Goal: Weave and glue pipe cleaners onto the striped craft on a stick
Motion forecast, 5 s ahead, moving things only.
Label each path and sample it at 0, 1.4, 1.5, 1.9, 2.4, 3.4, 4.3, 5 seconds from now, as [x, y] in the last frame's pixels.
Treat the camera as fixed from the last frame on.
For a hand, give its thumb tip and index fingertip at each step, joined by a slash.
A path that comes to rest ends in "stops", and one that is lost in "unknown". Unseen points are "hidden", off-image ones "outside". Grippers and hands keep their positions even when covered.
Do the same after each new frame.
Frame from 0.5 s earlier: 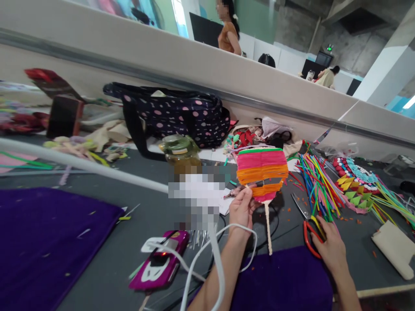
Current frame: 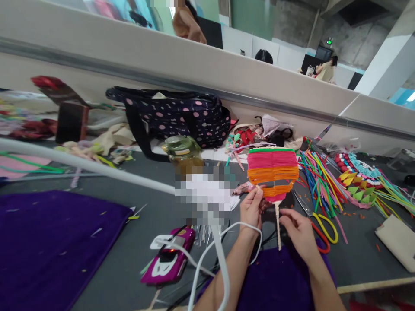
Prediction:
striped pipe-cleaner craft on a stick: [273, 174] [305, 214] [300, 235] [293, 227] [289, 221] [302, 227] [317, 212] [327, 217]
left hand: [264, 189]/[265, 186] [256, 184]/[275, 188] [259, 186]/[283, 191] [289, 213]/[290, 202] [278, 195]/[277, 199] [264, 188]/[272, 188] [274, 225]/[276, 210] [266, 234]/[263, 233]
right hand: [283, 217]/[279, 215] [345, 210]/[336, 209] [340, 205]/[331, 206] [321, 192]/[314, 180] [305, 205]/[300, 202] [324, 220]/[320, 215] [335, 210]/[330, 204] [345, 225]/[340, 217]

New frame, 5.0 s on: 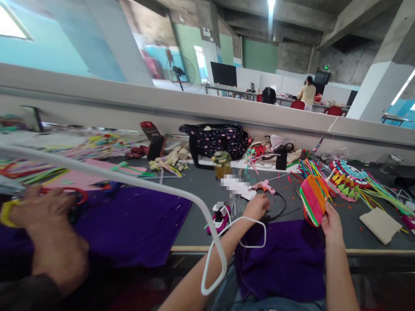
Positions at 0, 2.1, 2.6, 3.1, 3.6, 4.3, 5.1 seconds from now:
striped pipe-cleaner craft on a stick: [314, 200] hidden [296, 192] [290, 195] [298, 194] [294, 197] [286, 186]
pink hot glue gun: [263, 187] [255, 187] [238, 187] stops
left hand: [272, 208]/[271, 208] [267, 194]/[269, 196] [251, 193]/[252, 197] [246, 189]/[253, 186] [264, 180]/[261, 178] [264, 183]/[262, 181] [271, 178]/[270, 177]

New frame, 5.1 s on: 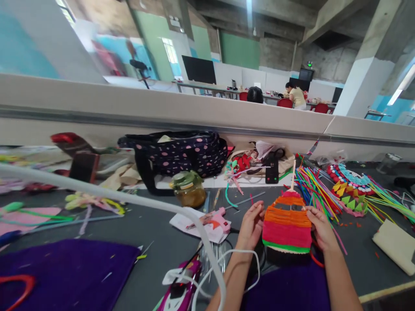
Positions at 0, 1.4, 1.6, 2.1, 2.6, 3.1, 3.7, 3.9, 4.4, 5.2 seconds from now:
striped pipe-cleaner craft on a stick: [287, 225] [274, 237] stops
black smartphone: [272, 171] [272, 171] [272, 171] [272, 171] [272, 171] [272, 171] [270, 170] [275, 163] [350, 223] [350, 228]
left hand: [263, 207]/[262, 204] [259, 207]/[257, 205] [260, 208]/[263, 203] [267, 216]/[272, 205] [263, 213]/[267, 202] [262, 213]/[260, 203] [259, 211]/[260, 204] [259, 211]/[260, 204] stops
right hand: [307, 212]/[303, 210] [285, 214]/[281, 217] [283, 213]/[280, 212] [268, 216]/[263, 219] [291, 192]/[290, 197] [290, 182]/[293, 176] [265, 175]/[282, 162] [270, 172]/[289, 162] [348, 232]/[373, 220] [377, 259]/[372, 234]

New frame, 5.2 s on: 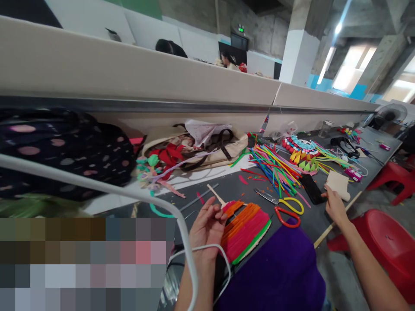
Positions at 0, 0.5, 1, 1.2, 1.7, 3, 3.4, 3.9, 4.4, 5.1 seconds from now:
striped pipe-cleaner craft on a stick: [244, 229] [244, 229] [244, 229] [244, 229] [244, 229] [244, 229] [244, 229] [244, 229] [235, 227] [239, 229]
left hand: [217, 207]/[215, 200] [221, 206]/[214, 200] [221, 205]/[216, 201] [217, 203]/[212, 202] [219, 205]/[215, 201] [216, 205]/[211, 202] [199, 211]/[190, 208] [208, 206]/[203, 205] [224, 207]/[225, 206] [228, 207]/[229, 208]
right hand: [329, 202]/[324, 186] [279, 206]/[270, 201] [234, 210]/[229, 212] [235, 210]/[230, 206] [285, 194]/[290, 196] [314, 192]/[309, 186] [236, 204]/[229, 195] [245, 202]/[234, 198] [252, 184]/[249, 184] [242, 194]/[242, 200]

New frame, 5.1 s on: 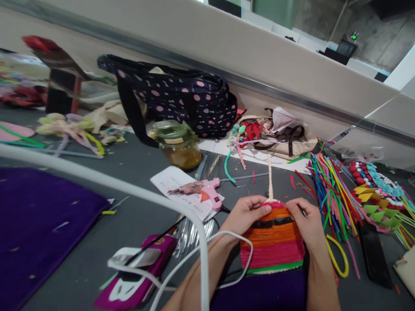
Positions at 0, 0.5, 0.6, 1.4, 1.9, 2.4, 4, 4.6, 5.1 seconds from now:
striped pipe-cleaner craft on a stick: [274, 239] [274, 238] [274, 238] [281, 252] [280, 249] [282, 252] [278, 253] [278, 254] [279, 256]
red and yellow handled scissors: [332, 251] [332, 251] [332, 251] [332, 251] [318, 235] [320, 236] [330, 238] [313, 239] [309, 238]
left hand: [275, 209]/[275, 208] [276, 210]/[275, 209] [276, 210]/[275, 209] [272, 209]/[272, 207] [277, 211]/[275, 209] [278, 213]/[276, 209] [277, 214]/[274, 212] [278, 216]/[277, 215] [278, 218]/[276, 217]
right hand: [292, 203]/[288, 207] [291, 201]/[289, 210] [291, 201]/[289, 210] [323, 253]/[323, 232] [320, 248]/[322, 229] [320, 242]/[319, 230] [330, 258]/[324, 236] [314, 277]/[311, 247] [307, 274]/[302, 254]

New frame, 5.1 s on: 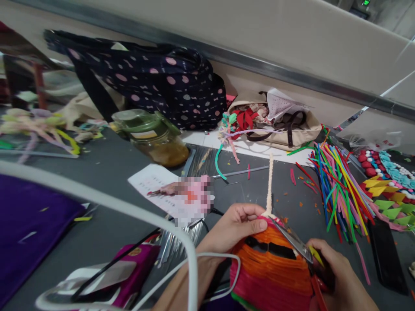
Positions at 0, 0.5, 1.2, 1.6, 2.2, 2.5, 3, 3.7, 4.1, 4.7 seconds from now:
striped pipe-cleaner craft on a stick: [274, 270] [276, 260] [279, 203] [267, 188] [284, 258] [283, 258] [283, 249] [279, 259] [279, 259] [281, 252]
red and yellow handled scissors: [310, 257] [324, 238] [321, 239] [321, 232] [284, 230] stops
left hand: [271, 228]/[270, 224] [260, 209]/[259, 206] [252, 196]/[248, 187] [238, 189]/[234, 179] [263, 213]/[262, 202] [269, 215]/[268, 206] [270, 214]/[273, 200] [274, 219]/[277, 207] [274, 216]/[279, 210] [277, 227]/[279, 210]
right hand: [308, 288]/[303, 263] [315, 243]/[313, 226] [297, 221]/[305, 213] [316, 225]/[321, 209] [305, 225]/[302, 223] [314, 227]/[307, 229] [323, 218]/[313, 224] [325, 210]/[320, 213] [294, 213]/[290, 211] [302, 209]/[294, 211]

